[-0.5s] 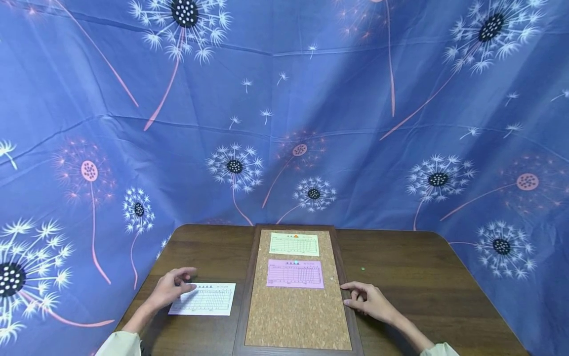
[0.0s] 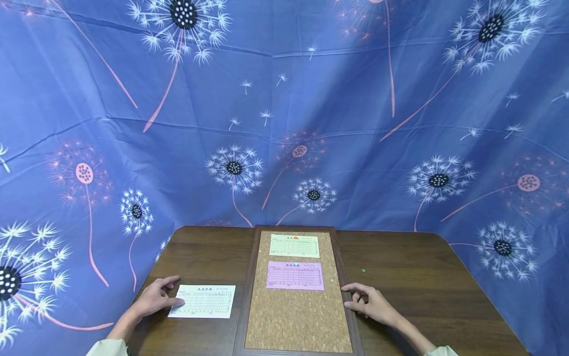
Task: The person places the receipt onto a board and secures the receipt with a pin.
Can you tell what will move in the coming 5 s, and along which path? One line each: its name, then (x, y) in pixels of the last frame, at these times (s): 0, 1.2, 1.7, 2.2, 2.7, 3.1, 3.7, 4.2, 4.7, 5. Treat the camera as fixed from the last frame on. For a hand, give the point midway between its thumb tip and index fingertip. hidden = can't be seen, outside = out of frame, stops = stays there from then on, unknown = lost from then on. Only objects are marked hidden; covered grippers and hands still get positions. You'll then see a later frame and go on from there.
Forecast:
white paper receipt: (203, 302) (202, 303) (203, 289) (213, 268) (252, 284) (271, 287) (294, 302) (296, 311) stops
left hand: (183, 293) (183, 297) (180, 286) (190, 273) (229, 283) (247, 283) (270, 294) (277, 307) (274, 313) (275, 315)

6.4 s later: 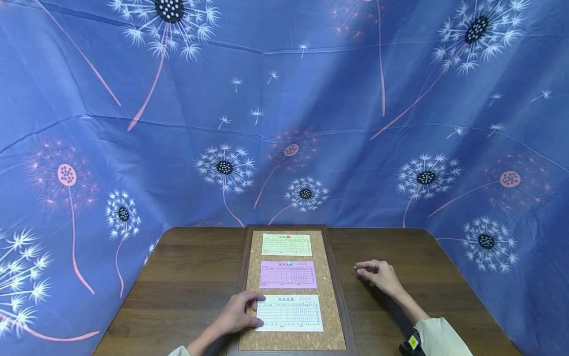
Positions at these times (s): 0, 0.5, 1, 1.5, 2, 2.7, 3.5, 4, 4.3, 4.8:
green push pin: (355, 268) (353, 267) hidden hidden hidden hidden (294, 308) stops
right hand: (363, 272) (361, 269) (363, 270) (363, 272) (343, 276) (298, 315) stops

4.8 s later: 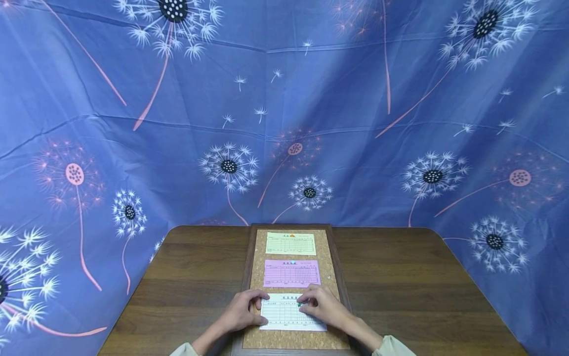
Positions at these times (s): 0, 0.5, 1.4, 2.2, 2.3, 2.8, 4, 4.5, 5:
green push pin: (300, 305) (299, 304) (297, 304) (294, 304) (294, 304) (295, 306) (294, 294) stops
right hand: (303, 310) (303, 310) (301, 309) (299, 311) (299, 311) (300, 312) (300, 297) stops

